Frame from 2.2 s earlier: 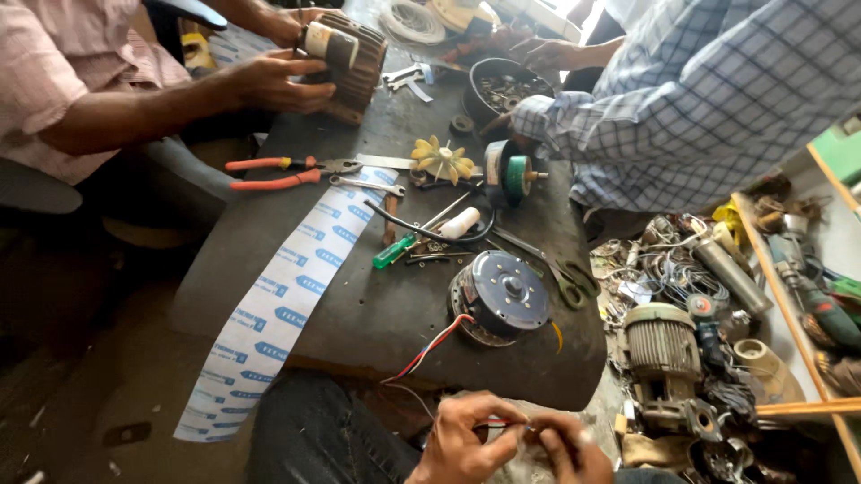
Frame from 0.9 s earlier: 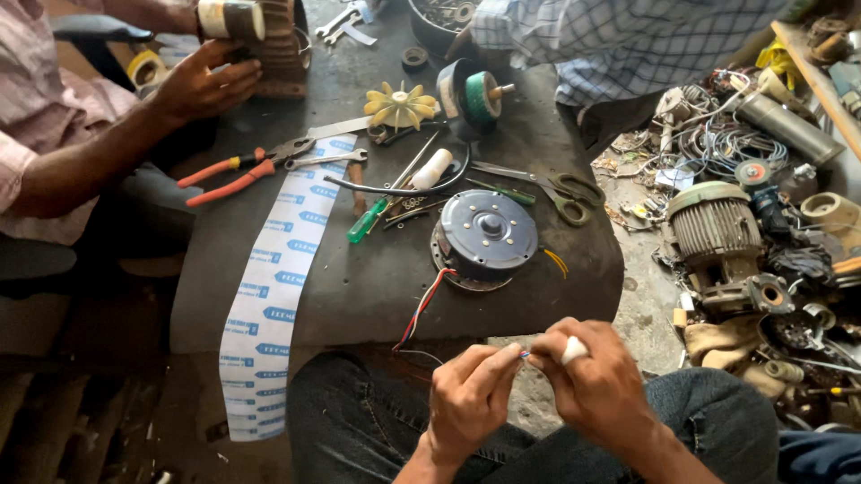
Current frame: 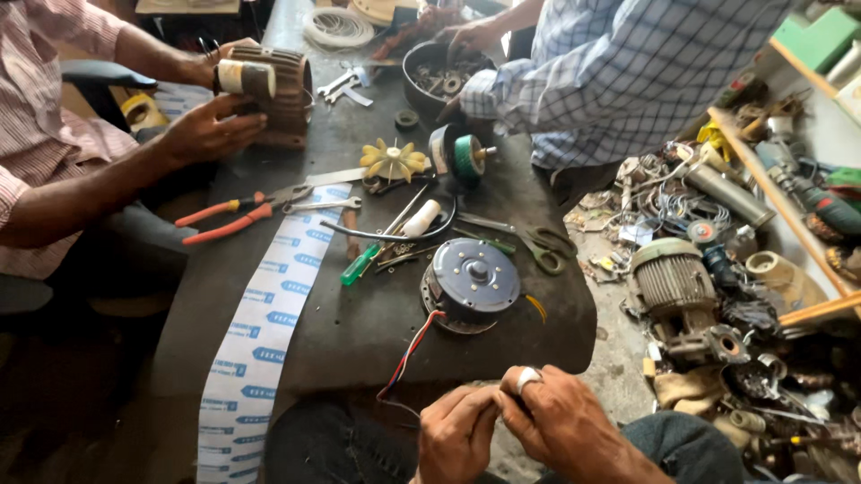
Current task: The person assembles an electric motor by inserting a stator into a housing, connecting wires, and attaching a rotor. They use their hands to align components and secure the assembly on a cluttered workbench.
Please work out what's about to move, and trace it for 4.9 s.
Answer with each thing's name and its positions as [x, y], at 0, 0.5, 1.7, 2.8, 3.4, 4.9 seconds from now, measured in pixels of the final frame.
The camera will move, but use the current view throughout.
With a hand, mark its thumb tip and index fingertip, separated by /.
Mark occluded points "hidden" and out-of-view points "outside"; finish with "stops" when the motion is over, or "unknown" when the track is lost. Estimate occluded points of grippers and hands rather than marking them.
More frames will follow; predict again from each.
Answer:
dark blue round motor housing: [475, 278] [475, 278] [532, 274] [521, 267] [540, 264] [537, 259]
red, white and blue wire bundle: [398, 374] [396, 376] [378, 380] [373, 364] [489, 390] [506, 391]
left hand: [498, 397]/[499, 386] [466, 382]/[476, 375] [513, 323]/[515, 312] [550, 287]/[555, 286] [550, 281]/[545, 257] [534, 297]/[535, 261]
right hand: [500, 403]/[513, 397] [486, 343]/[513, 291] [582, 302]/[553, 255] [560, 303]/[523, 283] [564, 303]/[541, 252] [557, 293]/[537, 248]

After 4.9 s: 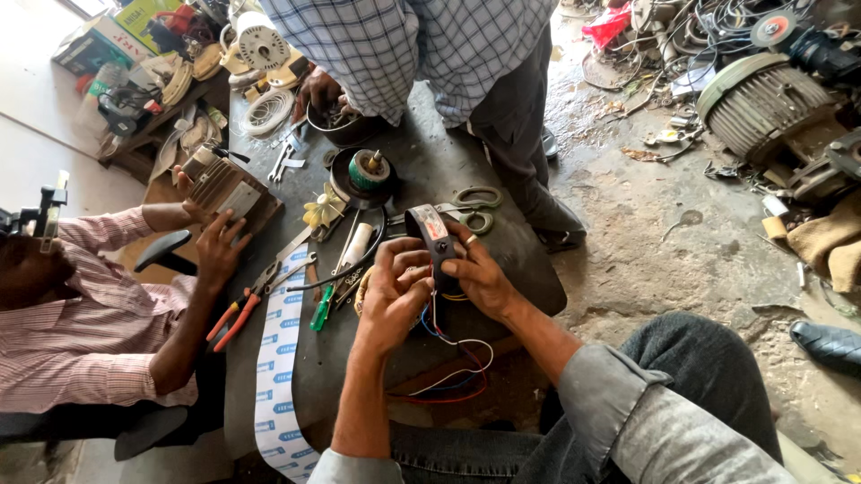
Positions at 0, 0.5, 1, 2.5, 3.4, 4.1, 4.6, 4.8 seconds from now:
dark blue round motor housing: [430, 238] [426, 242] [420, 238] [363, 300] [328, 316] [345, 305] [355, 305] [360, 301]
red, white and blue wire bundle: [457, 370] [459, 365] [455, 369] outside [304, 421] [329, 360] [345, 394] [345, 394]
left hand: [427, 282]/[417, 247] [426, 265]/[428, 259] [431, 264]/[431, 248] outside [200, 456]/[182, 466] [336, 341]/[333, 346] [369, 364]/[306, 307] [395, 353]/[346, 265]
right hand: [449, 265]/[437, 223] [444, 275]/[434, 225] [439, 276]/[433, 223] [388, 337]/[362, 267] [351, 351]/[331, 290] [358, 338]/[349, 280] [422, 312]/[407, 254] [427, 299]/[419, 278]

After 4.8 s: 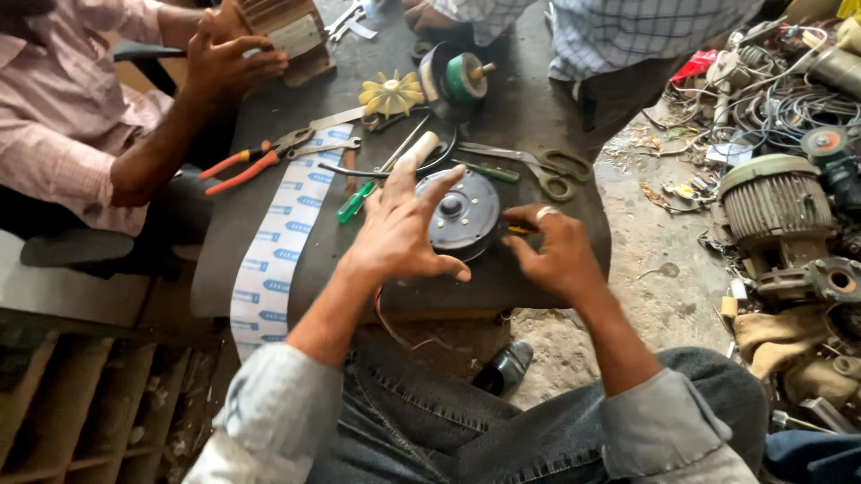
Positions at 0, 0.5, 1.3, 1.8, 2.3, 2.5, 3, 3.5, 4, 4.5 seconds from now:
left hand: [463, 277]/[463, 166] [463, 264]/[482, 160] [452, 272]/[481, 171] [451, 272]/[479, 175] [438, 267]/[421, 170] [439, 262]/[416, 170] [448, 250]/[412, 172] [447, 237]/[414, 168] [425, 221]/[413, 173] [437, 254]/[407, 180]
right hand: [508, 239]/[508, 215] [497, 245]/[507, 214] [507, 238]/[499, 212] [511, 248]/[495, 213] [480, 259]/[506, 187] [482, 239]/[499, 190] [488, 233]/[497, 186] [492, 225]/[499, 181] [493, 230]/[501, 184] [495, 235]/[498, 187]

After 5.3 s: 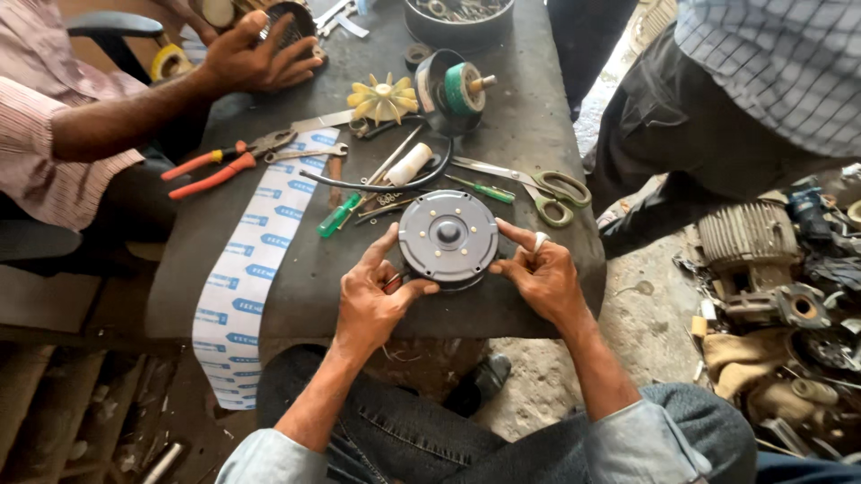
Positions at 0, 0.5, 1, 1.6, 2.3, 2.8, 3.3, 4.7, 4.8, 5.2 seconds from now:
dark blue round motor housing: [448, 237] [449, 236] [450, 247] [438, 243] [434, 248] [447, 258] [464, 250] [439, 251] stops
left hand: [430, 285]/[395, 225] [437, 299]/[386, 204] [448, 305]/[402, 210] [445, 297]/[398, 206] [449, 291]/[404, 213] [439, 285]/[403, 232] [451, 278]/[423, 220] [402, 244]/[407, 220] [405, 245]/[409, 216] [406, 242]/[407, 232]
right hand: [496, 267]/[498, 223] [492, 283]/[509, 206] [479, 293]/[496, 216] [459, 259]/[471, 164] [406, 211]/[406, 171] [335, 263]/[331, 252] [432, 219]/[408, 200] [487, 245]/[476, 253] [488, 246]/[474, 252] [474, 244]/[458, 246]

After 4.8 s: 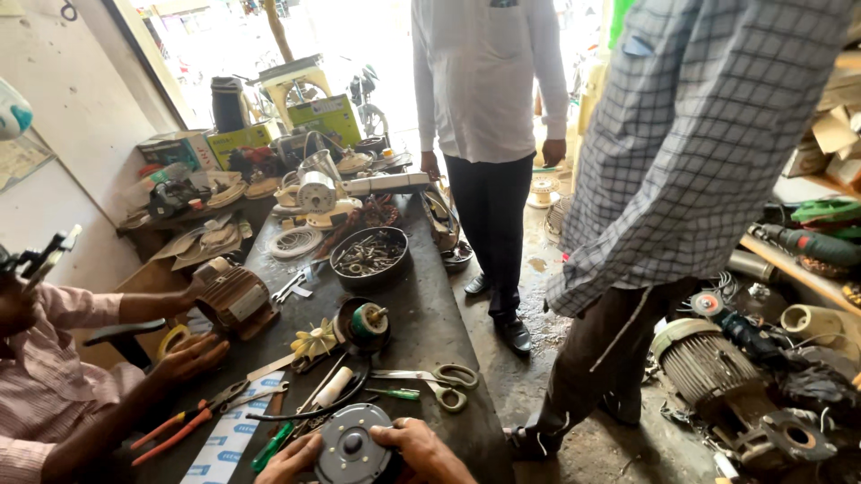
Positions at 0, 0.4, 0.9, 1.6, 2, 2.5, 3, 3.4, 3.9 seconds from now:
dark blue round motor housing: [354, 445] [351, 447] [337, 470] [340, 482] [334, 472] [329, 445] [326, 436] [323, 439] [324, 445]
left hand: [321, 447]/[328, 420] [320, 444]/[330, 436] [309, 476]/[307, 449] outside outside/[288, 455] outside/[285, 449] outside/[282, 444] outside/[262, 443] outside/[253, 439]
right hand: [375, 428]/[376, 438] [366, 429]/[362, 435] [363, 453]/[366, 417] [380, 473]/[364, 432] outside/[363, 421] [364, 482]/[364, 417] [365, 469]/[359, 410] [376, 466]/[369, 409] [381, 462]/[371, 404]

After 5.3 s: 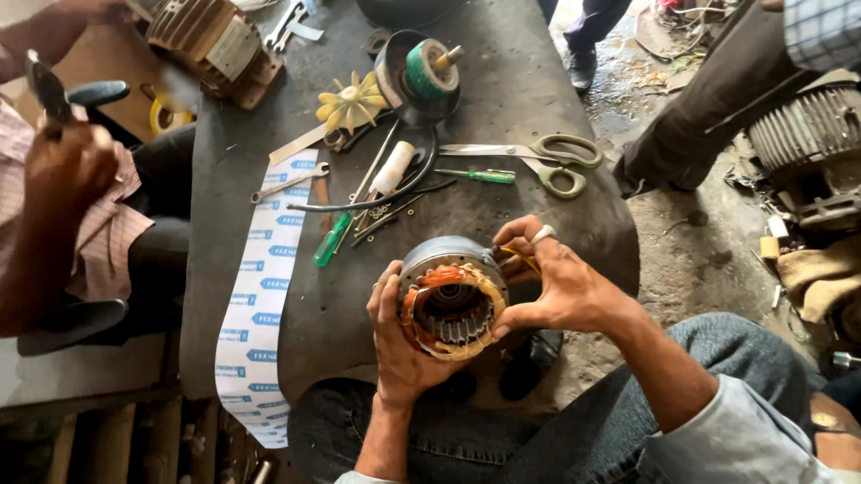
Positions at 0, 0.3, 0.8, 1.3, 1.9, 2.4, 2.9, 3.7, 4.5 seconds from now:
dark blue round motor housing: [451, 278] [443, 278] [439, 277] [445, 277] [436, 298] [417, 306] [430, 308] [433, 308] [434, 300]
stator with copper windings: [452, 309] [452, 308] [456, 303] [462, 301] [443, 296] [420, 305] [429, 295] [437, 295] [437, 289]
left hand: [480, 339]/[391, 278] [477, 338]/[383, 281] [471, 338]/[379, 281] [471, 344]/[383, 284] [473, 343]/[381, 275] [449, 318]/[380, 272] [471, 335]/[380, 287] [473, 344]/[368, 291] [473, 339]/[373, 277]
right hand: [496, 331]/[498, 239] [493, 327]/[496, 243] [504, 320]/[499, 235] [512, 319]/[502, 238] [480, 279]/[479, 217] [370, 362]/[364, 262] [422, 334]/[423, 254] [447, 292]/[461, 221] [459, 215]/[452, 215]

